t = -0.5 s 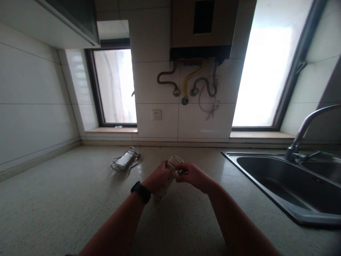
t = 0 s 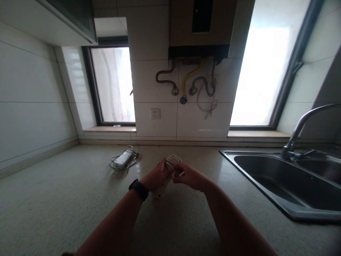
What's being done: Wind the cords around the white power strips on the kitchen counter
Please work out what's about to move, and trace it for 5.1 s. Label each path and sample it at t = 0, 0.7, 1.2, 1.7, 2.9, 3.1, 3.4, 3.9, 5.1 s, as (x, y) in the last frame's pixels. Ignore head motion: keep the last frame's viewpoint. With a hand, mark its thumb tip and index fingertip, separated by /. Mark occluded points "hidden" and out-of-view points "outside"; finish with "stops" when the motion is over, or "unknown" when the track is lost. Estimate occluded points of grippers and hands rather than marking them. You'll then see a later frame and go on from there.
left hand: (175, 169)/(175, 161) (170, 166)/(171, 162) (169, 164)/(165, 166) (171, 166)/(168, 165) (172, 169)/(165, 168) (171, 169)/(164, 168) (169, 168)/(163, 168) (175, 173)/(171, 164) (173, 170)/(173, 166)
right hand: (174, 182)/(172, 173) (171, 175)/(174, 169) (172, 171)/(175, 166) (170, 171)/(173, 166) (172, 166)/(173, 167) (172, 167)/(173, 167) (172, 167)/(172, 169) (173, 164)/(173, 164) (176, 173)/(166, 161)

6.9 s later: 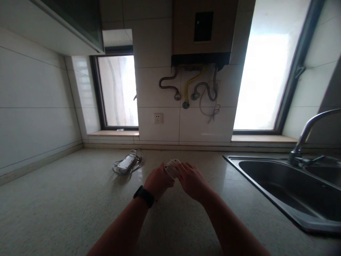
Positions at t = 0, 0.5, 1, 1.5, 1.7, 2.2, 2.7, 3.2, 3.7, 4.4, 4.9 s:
right hand: (177, 176)/(174, 169) (178, 175)/(176, 170) (175, 171)/(177, 170) (173, 167)/(176, 171) (174, 166)/(176, 170) (172, 168)/(175, 171) (172, 171)/(172, 174) (171, 175)/(171, 177) (172, 177)/(173, 179) (173, 179)/(174, 179) (172, 187)/(174, 183)

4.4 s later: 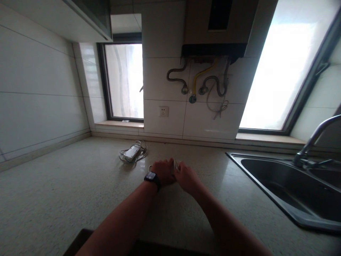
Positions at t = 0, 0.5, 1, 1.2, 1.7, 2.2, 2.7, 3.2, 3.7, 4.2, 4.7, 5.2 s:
white power strip with wound cord: (169, 170) (171, 170) (168, 164) (168, 163) (169, 164) (172, 164) (172, 166) (173, 166) (172, 167) (176, 171) (180, 174) (177, 173)
left hand: (177, 176)/(172, 163) (175, 176)/(172, 165) (174, 170)/(168, 160) (174, 171)/(170, 161) (179, 170)/(180, 162) unknown
right hand: (177, 170)/(177, 170) (175, 176)/(177, 174) (172, 171)/(175, 168) (170, 170)/(175, 167) (174, 169)/(178, 167) (177, 168)/(182, 165) (177, 168)/(179, 166) (178, 173)/(179, 170) (176, 168)/(176, 165) (183, 162)/(181, 157) (184, 161)/(188, 148) (192, 156)/(193, 151)

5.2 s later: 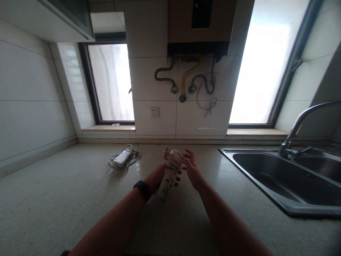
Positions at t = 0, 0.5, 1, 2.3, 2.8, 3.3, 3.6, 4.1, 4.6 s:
white power strip with wound cord: (169, 175) (167, 195) (174, 163) (174, 162) (171, 160) (167, 156) (166, 157) (170, 159) (171, 159)
left hand: (171, 165)/(180, 169) (175, 183)/(183, 192) (155, 152)/(166, 156) (179, 172)/(178, 159) (174, 168)/(174, 157) (173, 162)/(171, 154) (170, 162)/(169, 157) (175, 173)/(171, 163) (175, 176)/(168, 159)
right hand: (184, 156)/(185, 151) (180, 185)/(173, 168) (184, 159)/(183, 158) (183, 155)/(185, 161) (183, 167)/(181, 155) (179, 167)/(178, 149) (179, 170)/(175, 154) (176, 171)/(175, 170) (173, 172)/(172, 172)

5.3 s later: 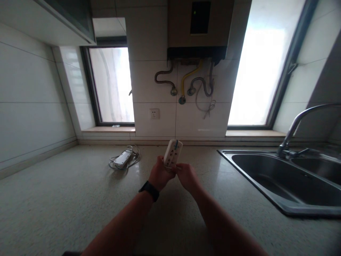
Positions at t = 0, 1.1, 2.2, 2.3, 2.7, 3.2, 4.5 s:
white power strip with wound cord: (172, 158) (169, 161) (169, 160) (167, 159) (164, 158) (165, 157) (162, 155)
left hand: (177, 172)/(167, 160) (175, 175)/(168, 165) (174, 175)/(167, 164) (173, 173)/(166, 163) (169, 163)/(165, 161) (168, 163)/(164, 160) (166, 160)/(165, 158)
right hand: (173, 169)/(172, 169) (176, 171)/(176, 169) (176, 166)/(179, 167) (175, 168)/(176, 165) (178, 172)/(174, 164) (179, 174)/(177, 162) (177, 167)/(182, 154)

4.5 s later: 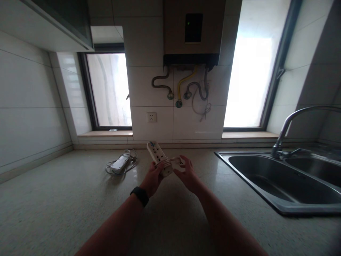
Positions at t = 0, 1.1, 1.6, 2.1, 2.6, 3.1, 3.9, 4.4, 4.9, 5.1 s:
white power strip with wound cord: (160, 159) (194, 157) (218, 162) (220, 162) (222, 160) (219, 161) (214, 163) (213, 164) (206, 164) (196, 173)
left hand: (164, 163)/(163, 162) (175, 181)/(176, 176) (177, 186)/(177, 185) (177, 187)/(177, 186) (177, 187)/(177, 187) (177, 188)/(177, 187) (177, 188)/(177, 188) (177, 188)/(177, 187) (180, 186)/(177, 171) (184, 185)/(181, 172)
right hand: (174, 170)/(180, 157) (195, 172)/(201, 163) (217, 165)/(223, 161) (219, 166)/(227, 165) (230, 155)/(230, 163) (225, 157)/(227, 166) (214, 167)/(224, 166) (213, 166)/(221, 165) (223, 153)/(218, 163) (213, 155)/(210, 166)

